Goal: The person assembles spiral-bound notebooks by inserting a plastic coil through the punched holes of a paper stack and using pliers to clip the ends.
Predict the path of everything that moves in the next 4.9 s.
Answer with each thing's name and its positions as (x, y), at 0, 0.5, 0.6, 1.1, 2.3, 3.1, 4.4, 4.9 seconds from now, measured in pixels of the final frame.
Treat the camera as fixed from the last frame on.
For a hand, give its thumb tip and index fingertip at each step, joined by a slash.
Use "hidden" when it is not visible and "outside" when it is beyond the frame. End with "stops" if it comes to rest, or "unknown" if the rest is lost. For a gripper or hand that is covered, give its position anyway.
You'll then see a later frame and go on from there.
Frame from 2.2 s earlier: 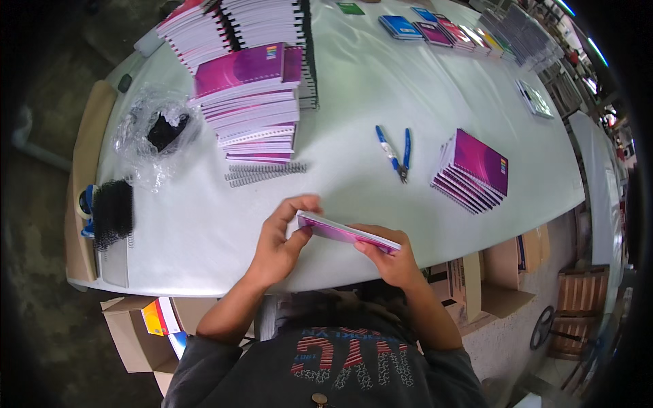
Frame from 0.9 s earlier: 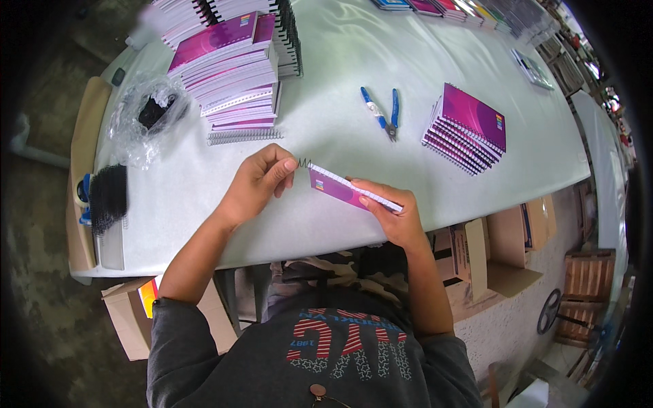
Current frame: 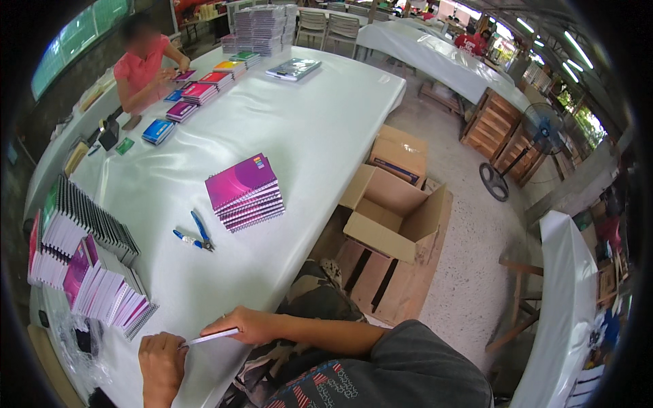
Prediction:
purple notebook: (212, 337) (208, 344) (211, 344) (221, 367) (217, 305) (238, 306) (239, 323) (269, 298)
black spiral coil: (182, 345) (165, 345) (157, 352) (189, 367) (203, 282) (211, 283) (227, 307) (265, 293)
left hand: (185, 351)/(180, 346) (232, 364)/(185, 343) (227, 370)/(185, 355) (208, 364)/(153, 357) (215, 346)/(188, 312) (207, 288)/(209, 282) (223, 313)/(214, 308) (257, 331)/(243, 319)
right hand: (231, 335)/(202, 332) (232, 344)/(198, 341) (233, 344)/(200, 339) (234, 356)/(205, 359) (208, 349)/(177, 310) (216, 286)/(219, 280) (227, 315)/(225, 305) (271, 230)/(264, 250)

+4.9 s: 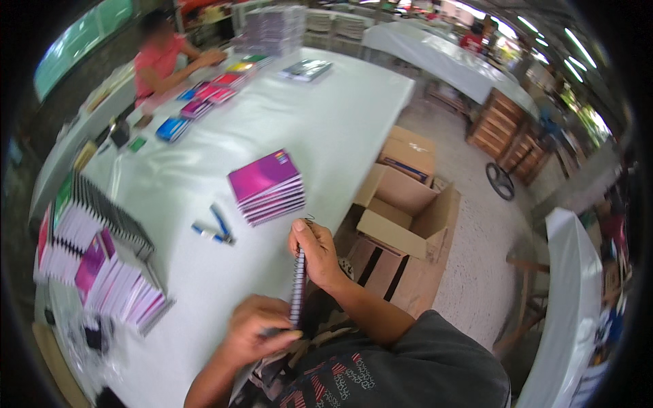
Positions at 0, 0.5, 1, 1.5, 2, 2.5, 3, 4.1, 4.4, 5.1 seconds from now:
purple notebook: (300, 286) (340, 292) (312, 311) (316, 319) (315, 325) (314, 327) (309, 332) (302, 302) (325, 306) (271, 172)
blue-handled pliers: (217, 228) (235, 269) (265, 332) (276, 338) (273, 338) (262, 347) (258, 348) (196, 303) stops
black spiral coil: (298, 280) (333, 287) (306, 309) (306, 320) (306, 324) (304, 326) (302, 332) (300, 302) (324, 290) (266, 156)
left hand: (286, 319)/(274, 307) (240, 277)/(226, 269) (254, 327)/(289, 316) (272, 331)/(306, 333) (268, 326)/(298, 338) (257, 342)/(292, 348) (255, 340)/(287, 356) (100, 325)/(80, 322) (291, 310)/(275, 277) (233, 161)/(223, 158)
right hand: (306, 219)/(295, 240) (311, 229)/(321, 262) (271, 259)/(290, 289) (264, 278)/(285, 296) (263, 284)/(283, 301) (262, 285)/(285, 307) (265, 297)/(283, 314) (283, 237)/(291, 271) (267, 251)/(268, 273) (301, 162)/(300, 153)

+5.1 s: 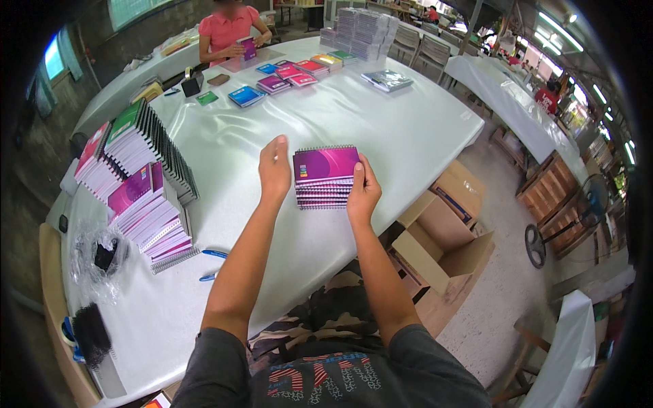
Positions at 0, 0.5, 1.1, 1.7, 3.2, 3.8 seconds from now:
purple notebook: (130, 188) (130, 188) (130, 188) (248, 270) (274, 258) (274, 262)
black spiral coil: hidden hidden hidden (160, 267) (201, 262) (214, 260)
left hand: (294, 143)/(284, 137) (292, 159)/(293, 164) (205, 141)/(199, 128) (226, 277)/(227, 260) (197, 273)/(202, 256) (227, 259)/(227, 255)
right hand: (357, 163)/(357, 155) (353, 171)/(359, 165) (372, 177)/(389, 164) (265, 287)/(252, 274) (286, 261)/(276, 251) (285, 265)/(275, 254)

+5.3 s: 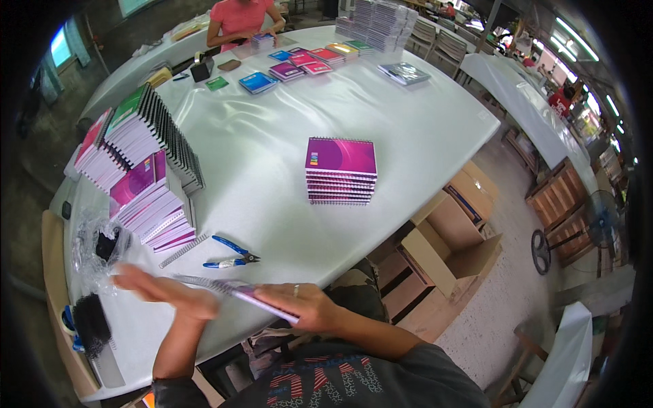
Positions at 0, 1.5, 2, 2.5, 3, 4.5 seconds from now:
purple notebook: (265, 304) (306, 267) (299, 265) (301, 268) (293, 279) (345, 305)
blue-handled pliers: (235, 255) (235, 255) (235, 255) (235, 255) (235, 255) (257, 285)
black spiral coil: (204, 283) (299, 248) (291, 246) (284, 247) (281, 261) (347, 306)
left hand: (261, 325)/(192, 284) (287, 252)/(292, 251) (284, 252)/(279, 246) (283, 253)/(282, 245) (279, 264)/(280, 256) (257, 296)/(243, 276)
right hand: (279, 307)/(263, 289) (297, 256)/(293, 225) (293, 260)/(294, 235) (300, 251)/(300, 244) (292, 267)/(291, 254) (333, 247)/(334, 274)

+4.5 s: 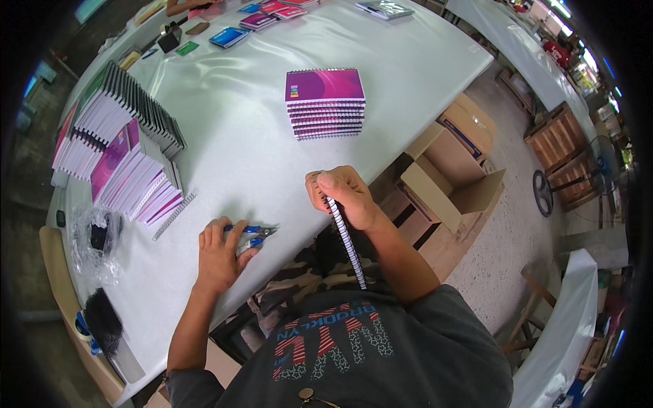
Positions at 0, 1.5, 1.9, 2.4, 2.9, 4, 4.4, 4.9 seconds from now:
purple notebook: (346, 243) (327, 252) (329, 257) (312, 254) (322, 227) (327, 84) stops
blue-handled pliers: (250, 236) (282, 267) (274, 274) (200, 222) stops
black spiral coil: (346, 242) (316, 256) (318, 260) (296, 258) (317, 227) (325, 68) stops
left hand: (253, 248)/(235, 229) (269, 251)/(303, 278) (267, 255)/(289, 275) (261, 237)/(251, 207) (103, 232)/(80, 233) (293, 93)/(284, 87) (295, 95)/(277, 86) (300, 82)/(295, 76)
right hand: (323, 176)/(330, 209) (278, 219)/(304, 221) (280, 216)/(306, 225) (253, 213)/(271, 231) (310, 164)/(309, 190) (361, 91)/(366, 76) stops

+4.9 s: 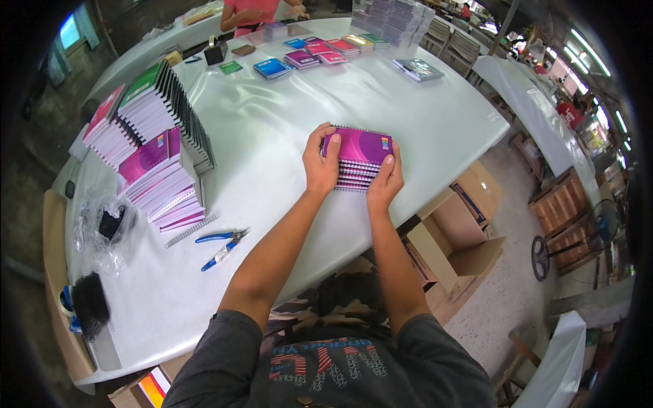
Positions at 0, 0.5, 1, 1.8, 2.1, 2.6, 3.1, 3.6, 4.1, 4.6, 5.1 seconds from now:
purple notebook: (144, 156) (137, 166) (279, 243) (266, 248) (290, 238) (284, 237) (285, 228) (287, 228) (283, 232) (287, 235) (282, 249)
black spiral coil: (192, 231) (192, 231) (192, 231) (192, 231) (192, 231) (192, 231) (192, 231) (237, 225) (234, 223) (250, 229) (246, 242)
left hand: (336, 136)/(332, 128) (155, 175)/(144, 151) (233, 250)/(223, 222) (262, 258)/(258, 241) (273, 252)/(254, 217) (267, 241)/(258, 225) (222, 235)/(225, 216) (231, 227)/(235, 227) (238, 215)/(238, 225) (247, 233)/(246, 221) (246, 250)/(243, 229)
right hand: (390, 155)/(395, 142) (383, 208)/(412, 184) (298, 247)/(290, 234) (295, 288)/(282, 280) (311, 245)/(307, 222) (299, 237)/(303, 219) (298, 238)/(286, 219) (301, 232)/(290, 218) (298, 237)/(286, 225) (293, 240)/(283, 228) (290, 254)/(276, 238)

